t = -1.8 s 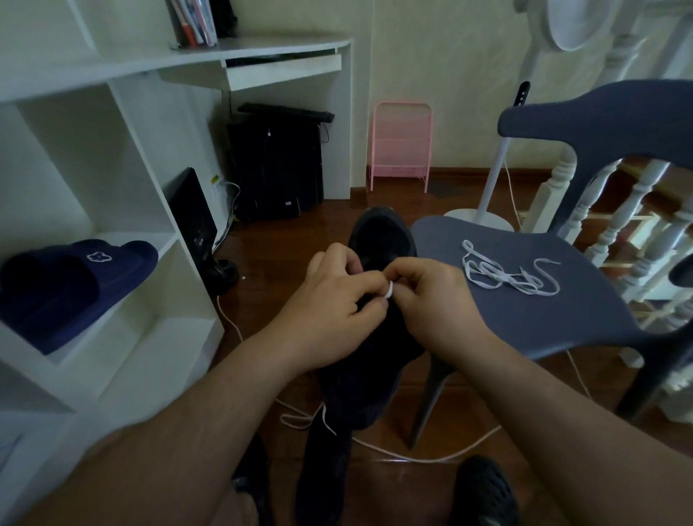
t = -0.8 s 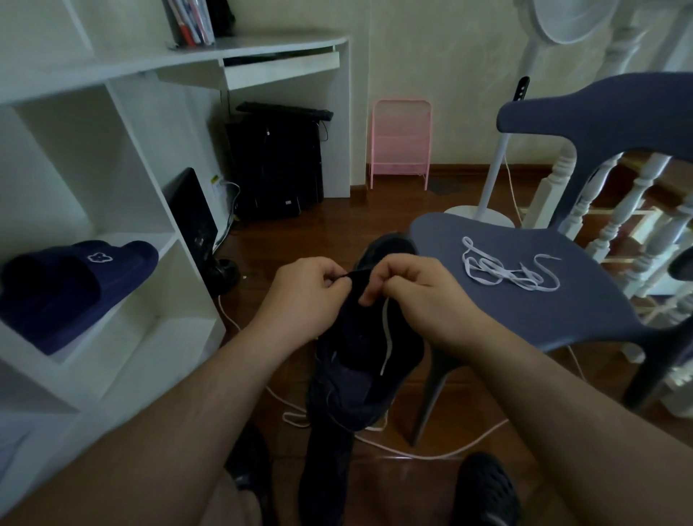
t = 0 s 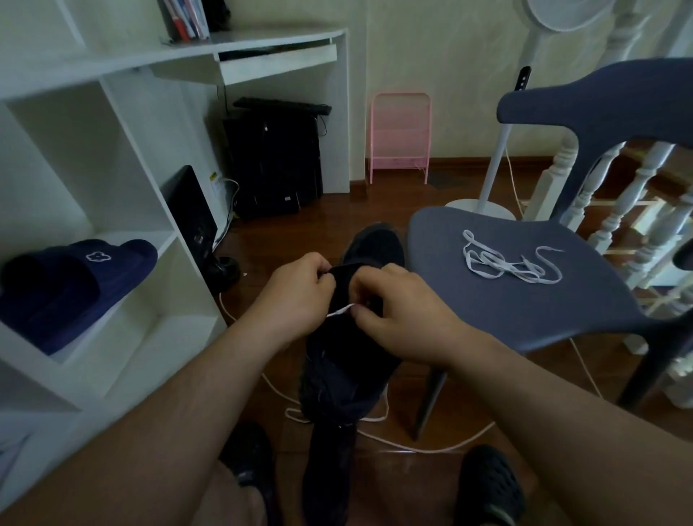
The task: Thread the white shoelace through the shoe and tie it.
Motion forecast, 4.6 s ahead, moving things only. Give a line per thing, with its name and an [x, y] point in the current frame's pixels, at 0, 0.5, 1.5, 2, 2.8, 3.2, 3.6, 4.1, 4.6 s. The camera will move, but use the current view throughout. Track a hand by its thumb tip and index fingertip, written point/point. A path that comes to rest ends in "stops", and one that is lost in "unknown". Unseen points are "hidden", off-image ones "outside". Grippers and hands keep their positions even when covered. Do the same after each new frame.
black sneaker: [352, 331] [370, 322] [379, 292] [365, 291] [372, 296] [385, 304] [394, 301] [392, 323] [390, 327]
white shoelace: [344, 310] [371, 266] [383, 244] [367, 259] [380, 243] [385, 235] [380, 231] [384, 251] [384, 271]
left hand: [332, 269]/[337, 274] [340, 263]/[352, 245] [363, 248]/[363, 237] [351, 245]/[346, 229] [353, 242]/[362, 232] [374, 256]/[382, 246] [373, 279]/[384, 224] [366, 291]/[405, 258] [363, 293]/[382, 240]
right hand: [354, 306]/[356, 303] [378, 267]/[373, 274] [389, 242]/[382, 245] [370, 261]/[377, 264] [382, 242]/[379, 246] [391, 240]/[384, 244] [387, 243]/[391, 246] [394, 263]/[396, 267] [375, 273]/[392, 267]

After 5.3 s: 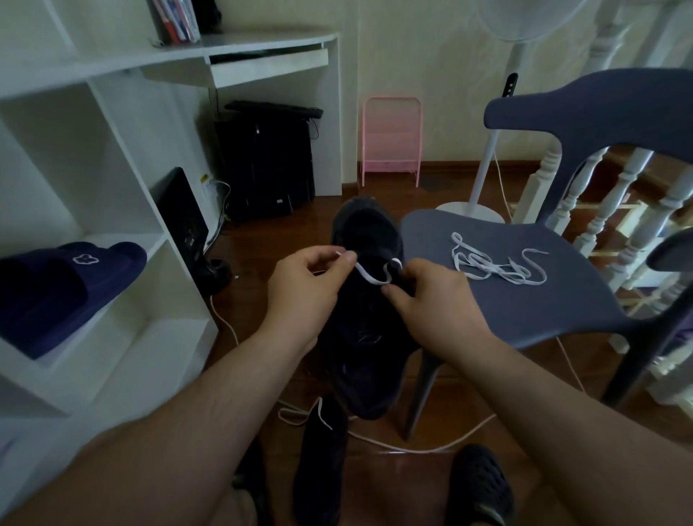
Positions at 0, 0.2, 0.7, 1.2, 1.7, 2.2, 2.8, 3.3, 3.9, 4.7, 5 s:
black sneaker: [366, 311] [363, 305] [361, 289] [390, 240] [347, 252] [377, 237] [351, 243] [376, 251] [350, 242] [369, 260] [372, 283]
white shoelace: [372, 278] [363, 272] [361, 245] [317, 209] [335, 212] [320, 223] [330, 200] [320, 219] [323, 202] [316, 225] [345, 234]
left hand: [349, 251]/[346, 249] [307, 237]/[318, 239] [332, 242]/[329, 261] [205, 226]/[202, 247] [308, 225]/[308, 233] [252, 269]/[246, 287] [296, 209]/[291, 202] [281, 227]/[281, 239] [308, 228]/[315, 236] [302, 252]/[313, 266] [326, 246]/[332, 240]
right hand: [386, 285]/[407, 292] [387, 279]/[404, 288] [386, 257]/[396, 271] [424, 209]/[424, 216] [376, 217]/[380, 226] [414, 194]/[415, 217] [379, 208]/[383, 226] [410, 207]/[411, 227] [380, 205]/[381, 222] [396, 218]/[397, 235] [394, 245]/[390, 196]

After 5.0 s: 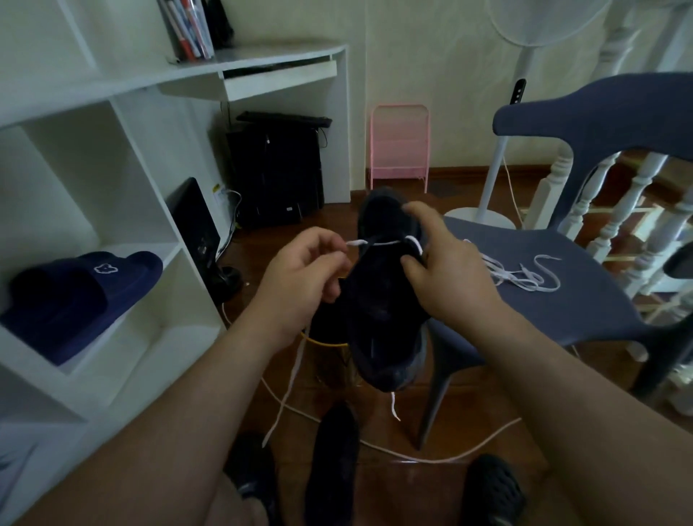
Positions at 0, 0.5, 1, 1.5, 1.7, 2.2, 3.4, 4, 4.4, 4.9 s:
black sneaker: [384, 291] [366, 331] [358, 349] [381, 327] [373, 350] [375, 344] [397, 321] [390, 341] [393, 319] [401, 328]
white shoelace: [357, 243] [368, 282] [377, 288] [384, 283] [375, 326] [374, 313] [385, 291] [389, 316] [336, 275] [333, 319]
left hand: [339, 255]/[345, 249] [377, 281]/[387, 276] [379, 287]/[378, 279] [347, 262]/[369, 265] [373, 285]/[375, 270] [385, 313]/[389, 282] [335, 269]/[349, 276] [377, 330]/[380, 328] [306, 278]/[313, 281] [308, 264]/[295, 281]
right hand: [406, 254]/[401, 205] [384, 287]/[371, 287] [376, 293]/[358, 279] [397, 286]/[389, 252] [378, 304]/[367, 258] [383, 295]/[386, 301] [409, 278]/[411, 283] [395, 289]/[399, 297] [415, 294]/[411, 255] [418, 274]/[409, 286]

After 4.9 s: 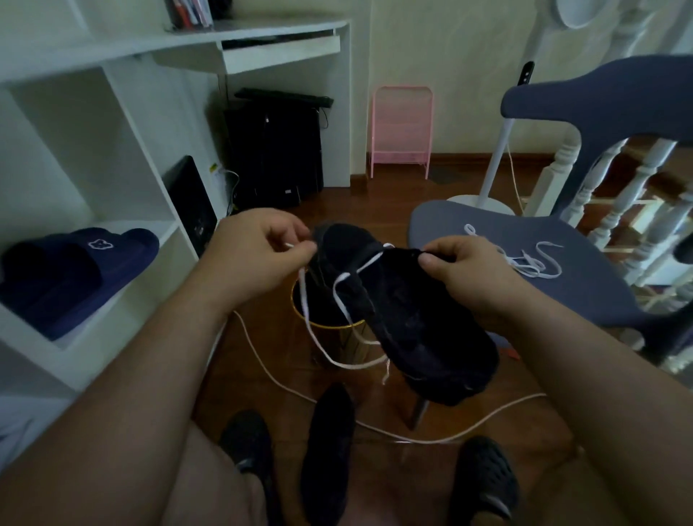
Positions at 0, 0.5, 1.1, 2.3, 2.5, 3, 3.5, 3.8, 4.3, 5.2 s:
black sneaker: [403, 309] [399, 330] [393, 319] [395, 305] [391, 290] [368, 255] [326, 273] [342, 280] [329, 271] [332, 274]
white shoelace: [336, 298] [299, 344] [323, 347] [368, 244] [377, 236] [387, 239] [362, 252] [379, 258] [380, 261] [383, 273]
left hand: [310, 241]/[297, 259] [370, 243]/[376, 238] [389, 256]/[388, 244] [368, 247]/[331, 268] [360, 277]/[355, 282] [338, 240]/[337, 223] [305, 238]/[296, 229] [324, 245]/[315, 238] [309, 237]/[302, 228] [314, 241]/[306, 230]
right hand: [422, 255]/[413, 267] [406, 268]/[389, 271] [407, 263]/[389, 267] [424, 243]/[410, 234] [422, 236]/[411, 224] [405, 247]/[401, 245] [434, 228]/[437, 235] [392, 271]/[398, 265] [446, 325]/[452, 331] [405, 314]/[411, 310]

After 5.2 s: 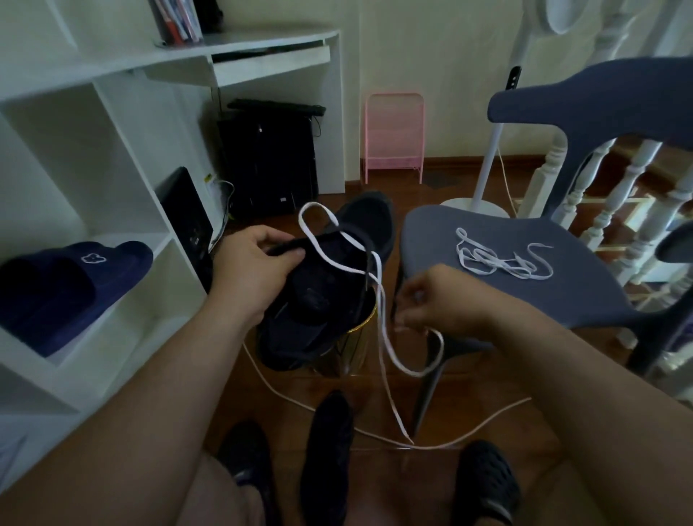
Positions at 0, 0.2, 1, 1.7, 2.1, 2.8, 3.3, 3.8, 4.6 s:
black sneaker: [323, 282] [337, 291] [336, 300] [337, 315] [342, 327] [373, 327] [386, 315] [358, 267] [386, 268]
white shoelace: [374, 280] [373, 280] [375, 288] [393, 302] [409, 311] [427, 346] [366, 253] [364, 229] [366, 240]
left hand: [303, 249]/[295, 239] [319, 255]/[312, 247] [320, 255]/[316, 248] [319, 258]/[327, 277] [339, 263]/[340, 276] [362, 262]/[367, 276] [368, 284]/[369, 252] [326, 255]/[312, 215] [292, 232]/[306, 224]
right hand: [396, 319]/[402, 316] [378, 293]/[387, 303] [380, 295]/[385, 304] [434, 254]/[420, 244] [400, 243]/[396, 241] [376, 262]/[377, 270] [370, 262]/[383, 245] [382, 262]/[401, 263] [415, 231]/[414, 243]

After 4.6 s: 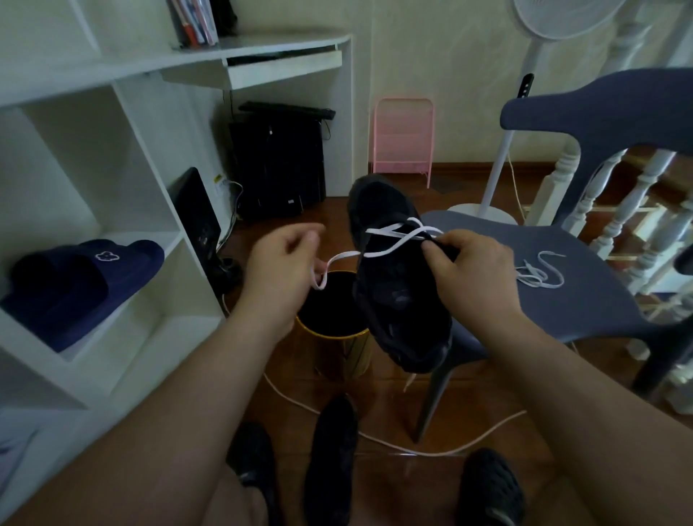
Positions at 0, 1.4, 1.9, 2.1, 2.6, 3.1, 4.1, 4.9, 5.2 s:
black sneaker: [398, 273] [412, 275] [393, 327] [383, 315] [387, 326] [381, 336] [393, 303] [408, 293] [403, 290]
white shoelace: [379, 245] [375, 262] [358, 270] [362, 263] [394, 270] [392, 286] [389, 249] stops
left hand: [306, 235]/[320, 228] [338, 304]/[329, 320] [313, 239]/[326, 209] [334, 232]/[340, 180] [387, 270]/[393, 258] [388, 289]/[390, 287] [379, 258]/[369, 276] [415, 275]/[406, 262] [395, 262]/[393, 281]
right hand: [428, 237]/[427, 249] [445, 227]/[443, 234] [422, 289]/[406, 287] [417, 287]/[393, 278] [420, 260]/[392, 266] [399, 281]/[387, 282] [430, 249]/[412, 253] [441, 247]/[427, 251] [438, 246]/[424, 249]

